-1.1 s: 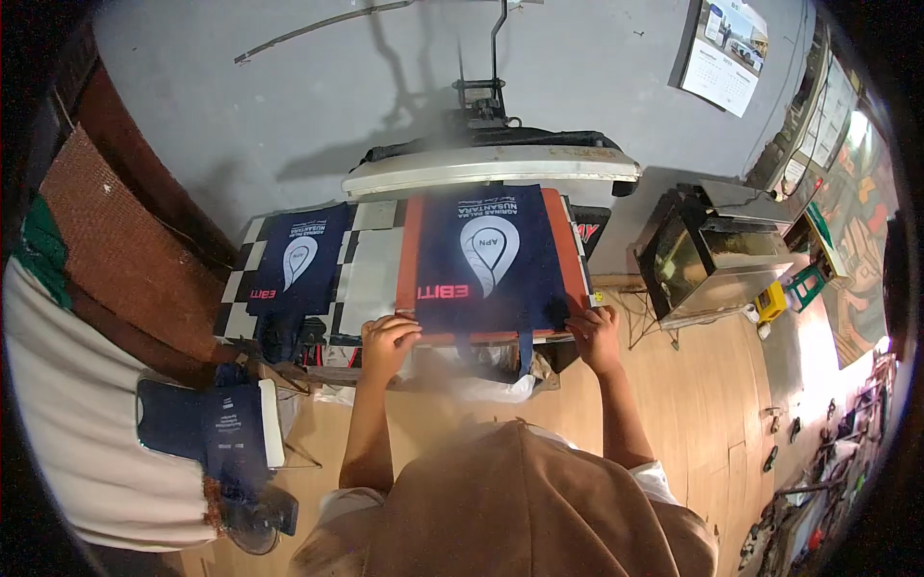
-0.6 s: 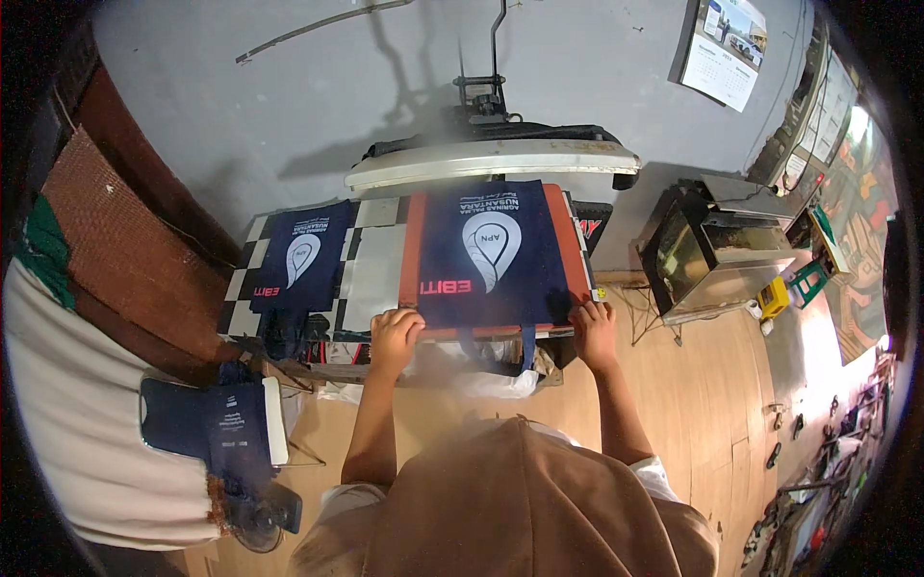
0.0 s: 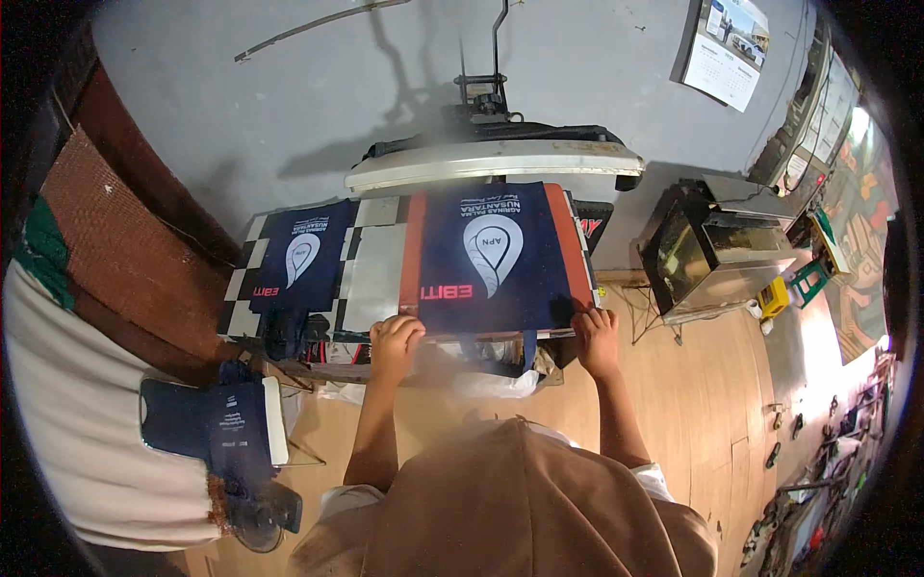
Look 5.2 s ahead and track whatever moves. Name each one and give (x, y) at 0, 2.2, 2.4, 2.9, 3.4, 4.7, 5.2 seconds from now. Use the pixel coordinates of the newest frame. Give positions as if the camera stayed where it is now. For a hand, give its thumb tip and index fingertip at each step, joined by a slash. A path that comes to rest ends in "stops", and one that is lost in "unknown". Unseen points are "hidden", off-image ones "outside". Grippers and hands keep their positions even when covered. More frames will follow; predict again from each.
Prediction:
left hand: (423, 333)/(421, 330) (463, 290)/(456, 270) (462, 265)/(458, 250) (475, 246)/(469, 225) (471, 271)/(463, 247) (421, 335)/(420, 328) (422, 336)/(422, 331)
right hand: (578, 326)/(577, 319) (525, 269)/(531, 248) (530, 256)/(539, 234) (524, 246)/(532, 226) (515, 272)/(522, 247) (576, 325)/(572, 319) (577, 327)/(574, 323)

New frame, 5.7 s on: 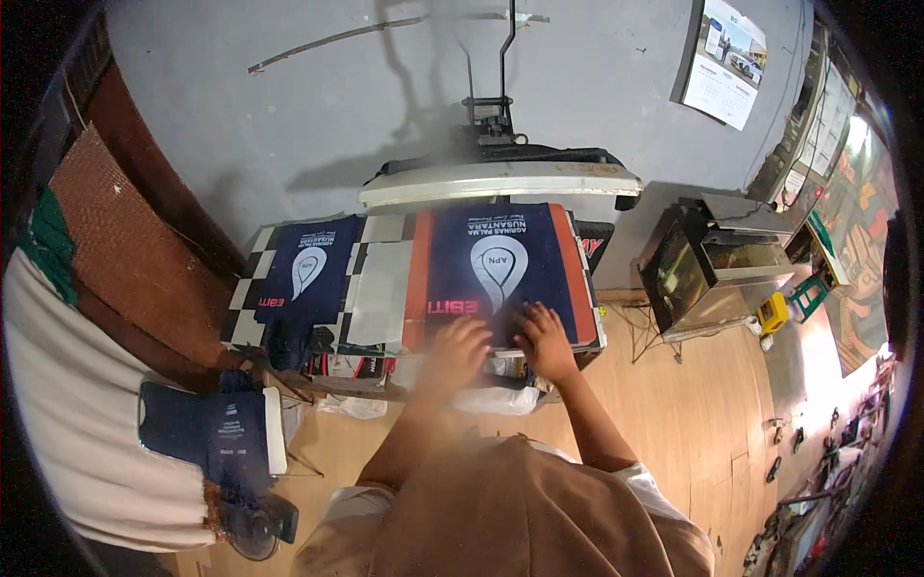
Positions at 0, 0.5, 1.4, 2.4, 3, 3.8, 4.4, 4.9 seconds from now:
navy tote bag with white logo: (497, 273) (496, 272) (496, 273) (498, 273) (497, 273) (522, 276) stops
white translucent paper sheet: (381, 291) (381, 291) (381, 291) (381, 291) (381, 291) (384, 289) (403, 297) (384, 313)
left hand: (483, 349)/(485, 333) (438, 334)/(436, 333) (461, 303)/(439, 276) (433, 352)/(434, 344) (433, 352)/(431, 345) (356, 336)/(358, 326) (379, 340)/(380, 332) (360, 350)/(367, 346)
right hand: (523, 338)/(522, 317) (579, 330)/(579, 315) (536, 295)/(558, 272) (573, 347)/(568, 339) (567, 342)/(564, 333) (394, 319)/(391, 300) (418, 340)/(419, 324) (396, 333)/(391, 322)

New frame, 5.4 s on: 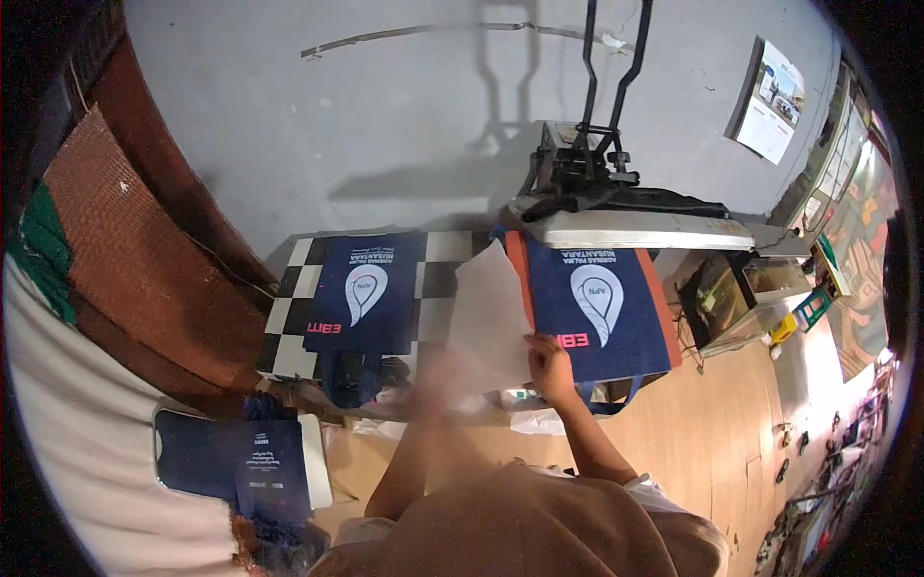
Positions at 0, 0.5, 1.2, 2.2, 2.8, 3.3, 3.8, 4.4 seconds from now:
white translucent paper sheet: (488, 320) (566, 320) (573, 308) stops
left hand: (455, 368)/(455, 355) (536, 377)/(534, 358) (543, 361)/(542, 343) (560, 357)/(551, 325) (557, 358)/(547, 325) (579, 345)/(568, 317) (562, 331)/(547, 301) (545, 333)/(532, 301)
right hand: (534, 356)/(527, 340) (604, 359)/(602, 345) (608, 352)/(607, 330) (612, 349)/(612, 331) (564, 340)/(569, 311) (583, 339)/(592, 310) (583, 339)/(591, 310) (542, 318)/(542, 292)

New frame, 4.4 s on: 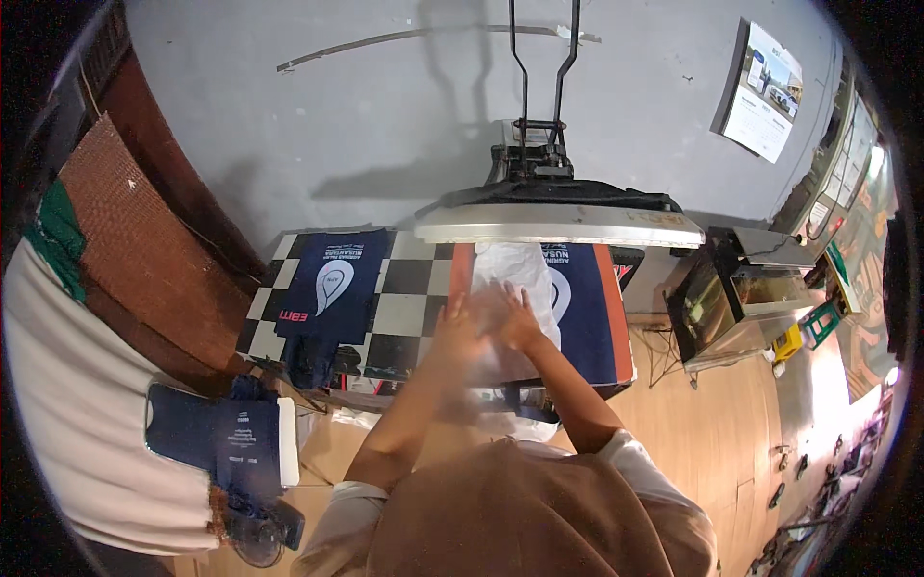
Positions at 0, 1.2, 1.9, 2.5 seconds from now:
left hand: (490, 334)/(481, 301) (493, 330)/(481, 297) (492, 329)/(483, 297) (498, 369)/(501, 346)
right hand: (489, 319)/(493, 293) (552, 335)/(562, 310) (546, 357)/(557, 332) (543, 354)/(555, 328)

